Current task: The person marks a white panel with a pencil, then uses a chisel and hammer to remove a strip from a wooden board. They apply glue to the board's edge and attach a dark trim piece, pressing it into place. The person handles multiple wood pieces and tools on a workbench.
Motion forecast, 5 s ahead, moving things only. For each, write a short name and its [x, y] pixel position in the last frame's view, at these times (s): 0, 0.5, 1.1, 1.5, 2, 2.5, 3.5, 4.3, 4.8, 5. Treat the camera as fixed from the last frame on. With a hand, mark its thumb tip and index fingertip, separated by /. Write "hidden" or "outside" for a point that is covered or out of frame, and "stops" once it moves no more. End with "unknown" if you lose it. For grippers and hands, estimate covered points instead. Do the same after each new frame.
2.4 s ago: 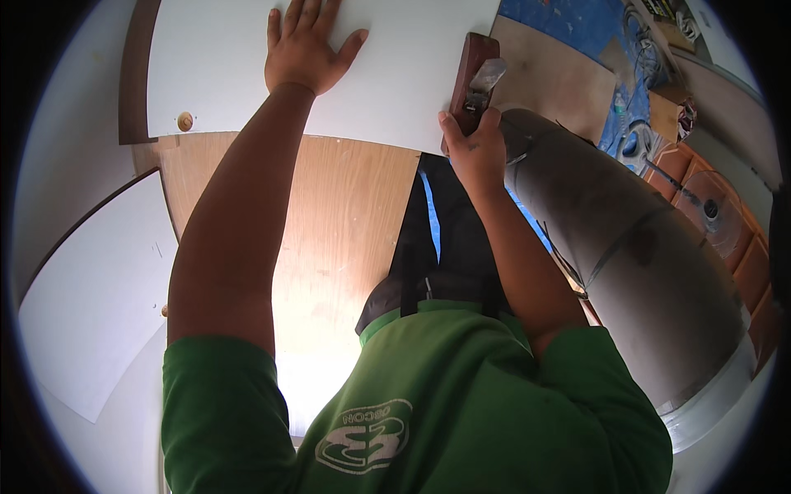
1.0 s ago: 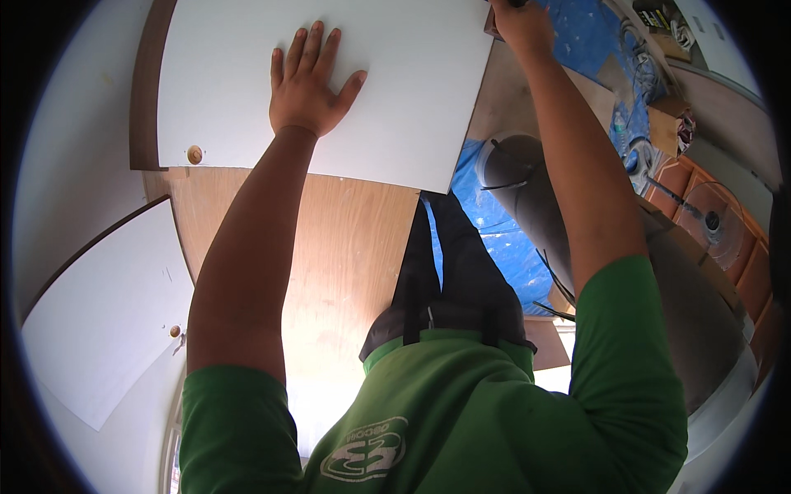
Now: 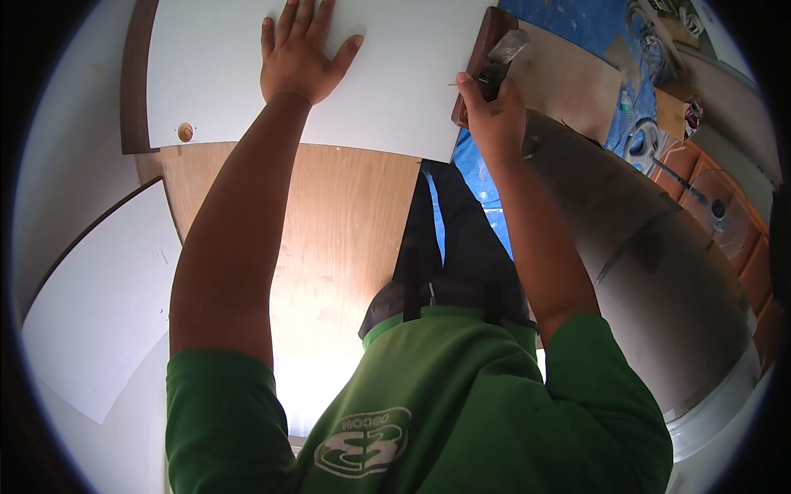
wooden hand plane: [487, 67] [462, 199] outside outside outside [489, 55] [515, 55] outside [500, 14] [492, 52]
right hand: [456, 80]/[483, 97] [439, 221]/[456, 211] [493, 5]/[511, 24] outside outside [461, 65]/[489, 80] [493, 64]/[508, 75] outside [476, 19]/[505, 37] [464, 60]/[495, 74]

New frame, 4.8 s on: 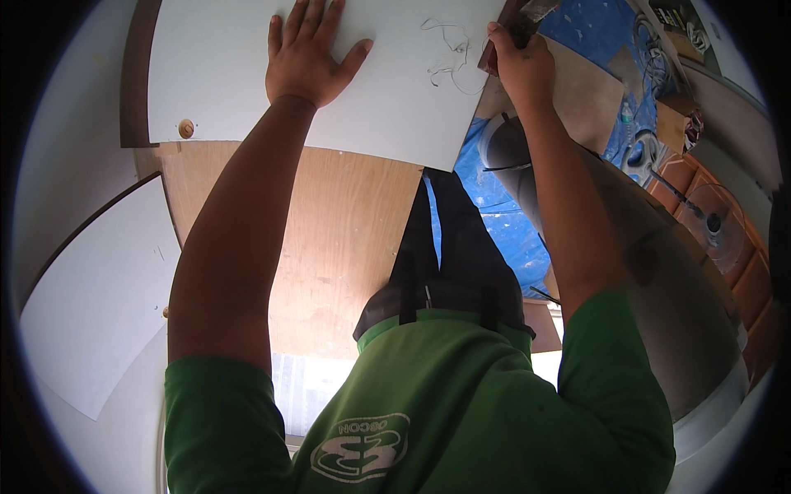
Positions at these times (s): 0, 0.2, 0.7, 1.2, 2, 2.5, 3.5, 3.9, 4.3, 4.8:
wooden hand plane: [510, 25] [500, 63] [454, 200] [527, 64] outside [517, 5] [450, 211] [531, 28] outside outside
right hand: [487, 29]/[514, 48] [472, 70]/[501, 85] [430, 217]/[449, 211] [508, 68]/[524, 80] outside [494, 3]/[527, 15] [427, 227]/[460, 211] [503, 31]/[525, 40] outside/[534, 1] outside/[532, 3]

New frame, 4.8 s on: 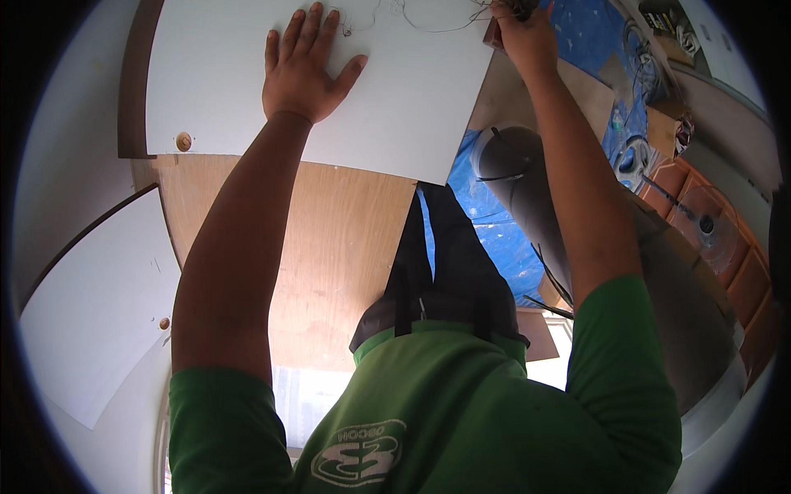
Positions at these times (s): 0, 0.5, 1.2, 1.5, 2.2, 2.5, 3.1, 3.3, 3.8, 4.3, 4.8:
wooden hand plane: [510, 12] [484, 97] [508, 176] [496, 163] [515, 9] [512, 0] [506, 16] [507, 26] [483, 105] [452, 184] [528, 201]
right hand: [496, 6]/[523, 16] [454, 111]/[491, 115] [488, 190]/[500, 183] [477, 178]/[488, 167] [488, 11]/[521, 21] outside/[520, 2] [499, 5]/[523, 15] [491, 27]/[519, 38] [454, 119]/[488, 121] [424, 205]/[458, 195] [531, 200]/[518, 198]

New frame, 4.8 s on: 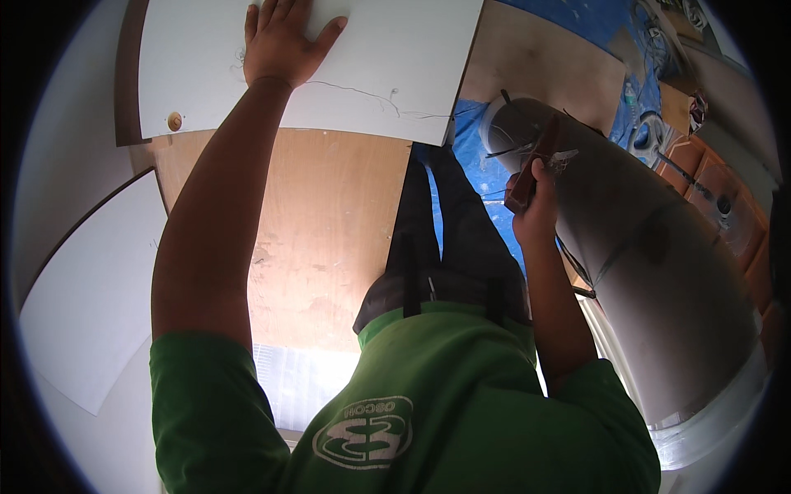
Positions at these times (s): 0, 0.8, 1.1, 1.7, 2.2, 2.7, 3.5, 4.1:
wooden hand plane: [535, 163] [495, 197] [494, 180] [489, 160] [520, 154] [526, 146] [525, 155] [523, 114]
left hand: [335, 18]/outside [444, 150]/[450, 117] [465, 164]/[487, 147] [511, 141]/[523, 132] [512, 121]/[524, 72] [506, 170]/[507, 164] [489, 162]/[494, 139] [437, 172]/[440, 135]
right hand: [538, 161]/[524, 161] [490, 182]/[484, 195] [492, 189]/[489, 188] [487, 192]/[499, 179] [509, 166]/[512, 165] [510, 167]/[518, 155] [536, 165]/[511, 163] [520, 110]/[508, 114]

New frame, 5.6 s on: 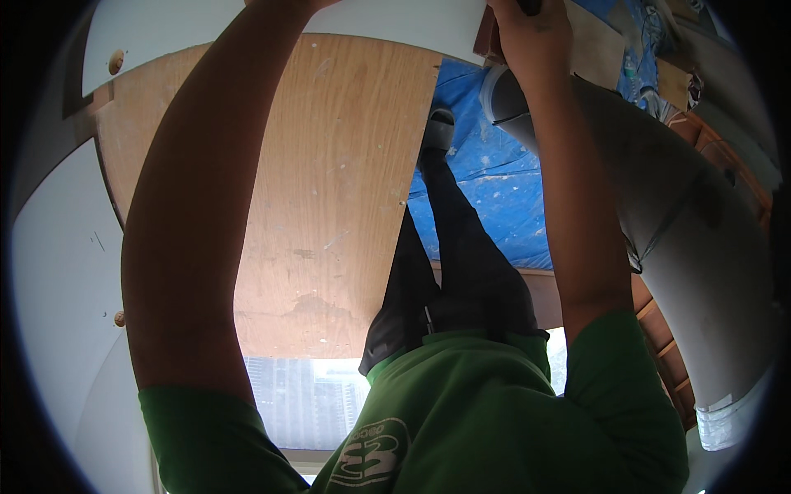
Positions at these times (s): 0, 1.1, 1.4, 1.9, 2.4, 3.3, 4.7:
wooden hand plane: [499, 25] [532, 48] [512, 2] outside [499, 25] [567, 118] [535, 118]
right hand: outside [516, 41]/[533, 57] outside outside [486, 1]/[519, 3] [568, 114]/[558, 118] [542, 117]/[525, 126]

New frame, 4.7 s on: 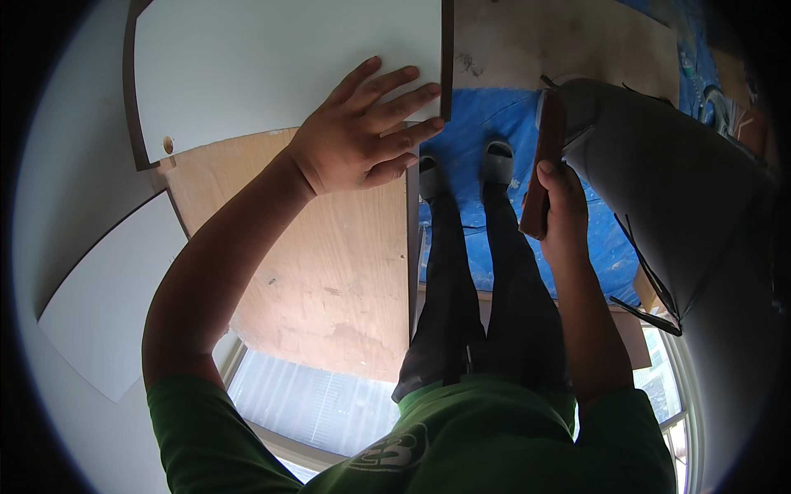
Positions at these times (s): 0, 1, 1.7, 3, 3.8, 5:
wooden hand plane: [545, 161] [528, 147] [409, 26] outside outside [480, 250]
left hand: [406, 155]/[439, 128] [408, 149]/[430, 121] outside outside outside [490, 240]/[477, 233]
right hand: [547, 160]/[538, 171] [524, 152]/[522, 154] [408, 61]/[432, 20] outside outside [521, 236]/[507, 239]

